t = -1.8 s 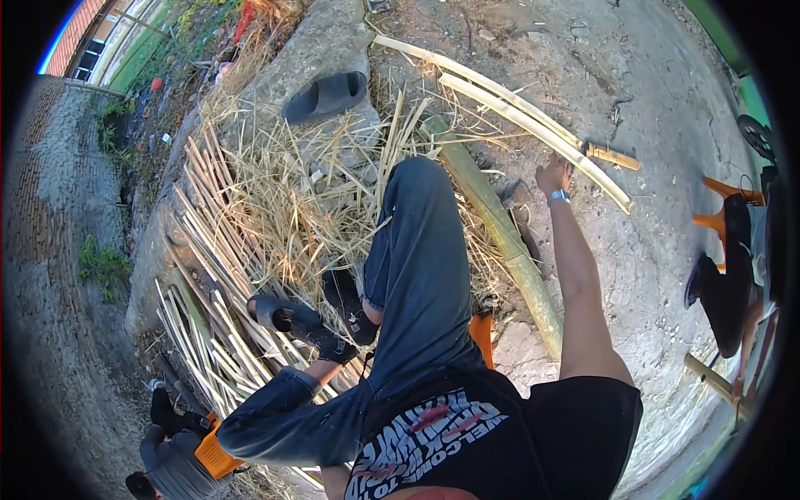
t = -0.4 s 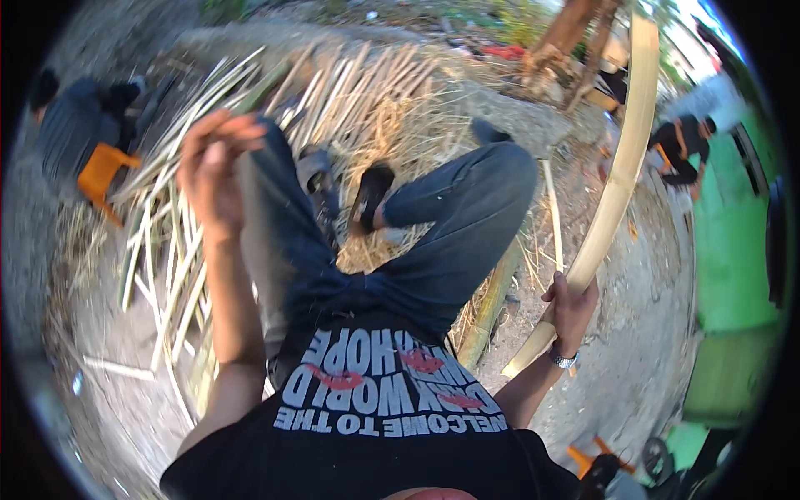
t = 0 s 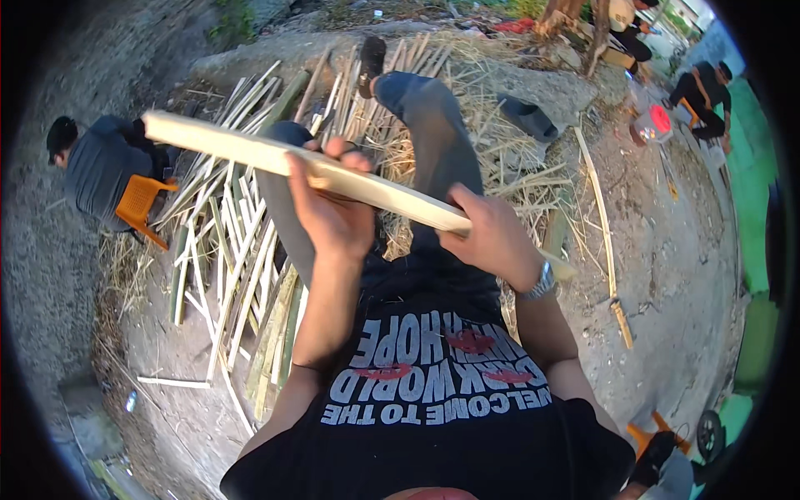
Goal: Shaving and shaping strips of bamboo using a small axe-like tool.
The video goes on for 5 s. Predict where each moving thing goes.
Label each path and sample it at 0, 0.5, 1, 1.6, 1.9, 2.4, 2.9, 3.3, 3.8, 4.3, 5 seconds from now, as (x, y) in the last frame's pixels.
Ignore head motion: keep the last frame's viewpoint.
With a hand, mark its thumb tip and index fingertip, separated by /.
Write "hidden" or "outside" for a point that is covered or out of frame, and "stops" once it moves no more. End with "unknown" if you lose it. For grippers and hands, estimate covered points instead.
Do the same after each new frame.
wide pale bamboo strip: (362, 187) (306, 145) (351, 87) (413, 87) (413, 108) (429, 91) (436, 93) (451, 107) (457, 131) (466, 116) (457, 115)
small axe with dark wooden handle: hidden hidden hidden hidden hidden (561, 299) (530, 230) (475, 195) (475, 215) (479, 190) (481, 175)
left hand: (281, 161)/(312, 137) (215, 143)/(235, 131) (390, 102)/(398, 102) (414, 47)/(418, 45) (394, 49)/(404, 52) (388, 45)/(428, 55) (395, 58)/(435, 64) (415, 54)/(445, 65) (439, 49)/(471, 63) (416, 33)/(456, 54) (411, 27)/(455, 53)
right hand: (443, 230)/(453, 193) (449, 166)/(443, 156) (502, 251)/(513, 253) (519, 271)/(528, 264) (548, 291)/(557, 295) (554, 297)/(558, 305) (536, 225)/(526, 242) (480, 185)/(473, 210) (475, 203)/(476, 226) (485, 179)/(475, 199) (481, 162)/(476, 191)

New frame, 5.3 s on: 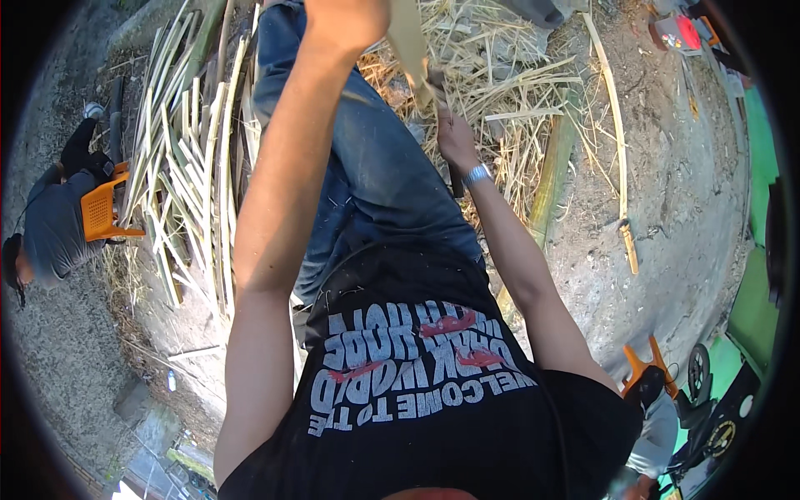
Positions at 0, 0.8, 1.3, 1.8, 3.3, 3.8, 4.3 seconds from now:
wide pale bamboo strip: (405, 35) (371, 14) outside outside outside outside outside
small axe with dark wooden handle: (445, 119) (459, 101) (461, 128) (467, 157) (715, 149) (664, 146) (556, 136)
left hand: outside outside (158, 10)/outside (61, 74)/outside unknown
right hand: (449, 103)/(444, 120) (458, 80)/(452, 111) (455, 99)/(453, 128) (463, 134)/(460, 164) (746, 154)/(656, 140) (674, 123)/(595, 144) (571, 98)/(533, 163)

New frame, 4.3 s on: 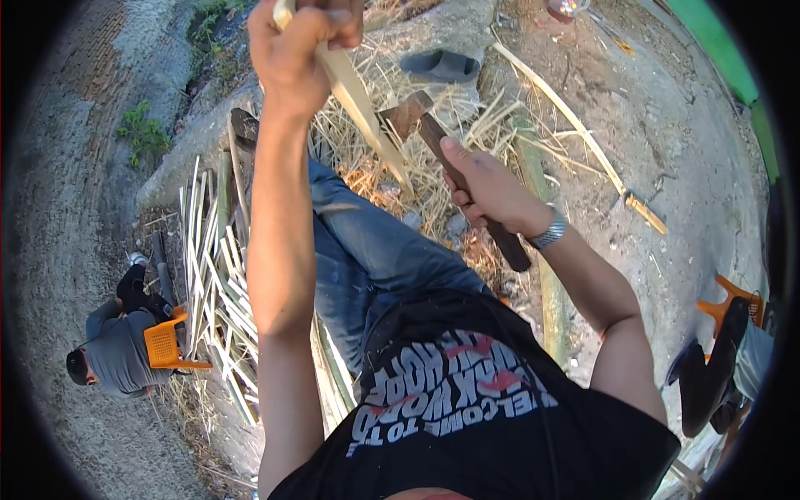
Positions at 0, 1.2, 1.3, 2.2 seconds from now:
wide pale bamboo strip: (346, 85) (315, 96) (322, 89) (342, 107)
small axe with dark wooden handle: (452, 160) (441, 206) (453, 211) (435, 165)
left hand: outside/(295, 7) (238, 38)/(253, 17) (239, 43)/(255, 19) outside/(256, 17)
right hand: (439, 131)/(455, 188) (426, 185)/(435, 211) (429, 193)/(441, 216) (466, 136)/(449, 190)

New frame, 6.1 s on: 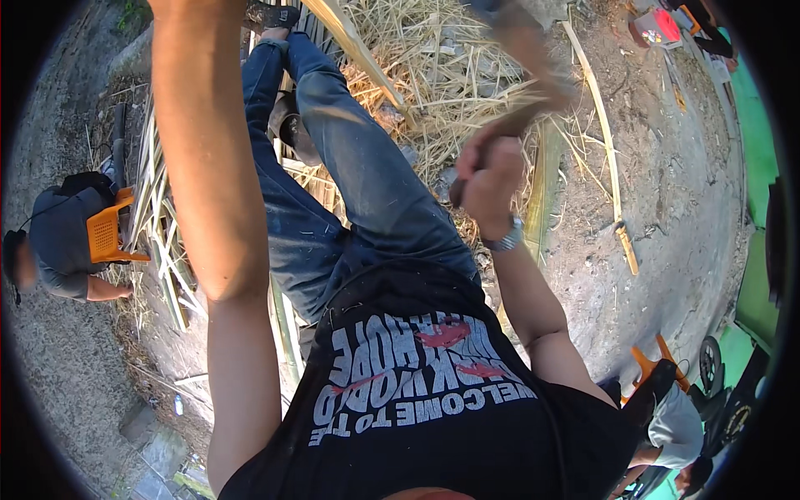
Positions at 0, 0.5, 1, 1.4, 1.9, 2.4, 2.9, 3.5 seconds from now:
wide pale bamboo strip: hidden hidden hidden (313, 14) (289, 5) outside outside (285, 1)
small axe with dark wooden handle: (512, 122) (475, 122) (431, 138) (499, 82) (509, 102) (445, 99) (465, 134) (426, 124)
right hand: (502, 129)/(473, 132) (475, 131)/(453, 135) (437, 135)/(433, 136) (447, 102)/(442, 105) (509, 104)/(491, 139) (444, 112)/(436, 135) (465, 130)/(454, 163) (421, 116)/(429, 143)

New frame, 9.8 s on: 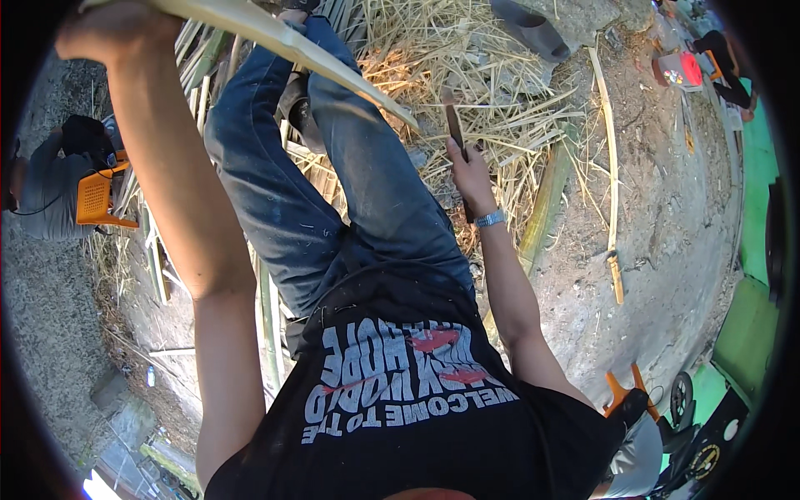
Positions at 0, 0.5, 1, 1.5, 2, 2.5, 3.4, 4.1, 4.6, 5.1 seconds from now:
wide pale bamboo strip: (281, 40) (298, 66) (331, 115) (338, 68) (281, 93) (255, 126) (258, 134) (248, 140) (253, 132) hidden
small axe with dark wooden handle: (459, 144) (491, 199) (539, 225) (530, 183) (516, 170) (495, 164) (487, 154) (479, 159) (493, 144) (475, 172)
right hand: (450, 137)/(454, 159) (492, 189)/(480, 211) (546, 215)/(526, 229) (522, 193)/(498, 202) (510, 169)/(486, 186) (497, 169)/(473, 184) (488, 143)/(475, 163) (472, 162)/(464, 183) (482, 156)/(466, 178) (469, 173)/(468, 187)

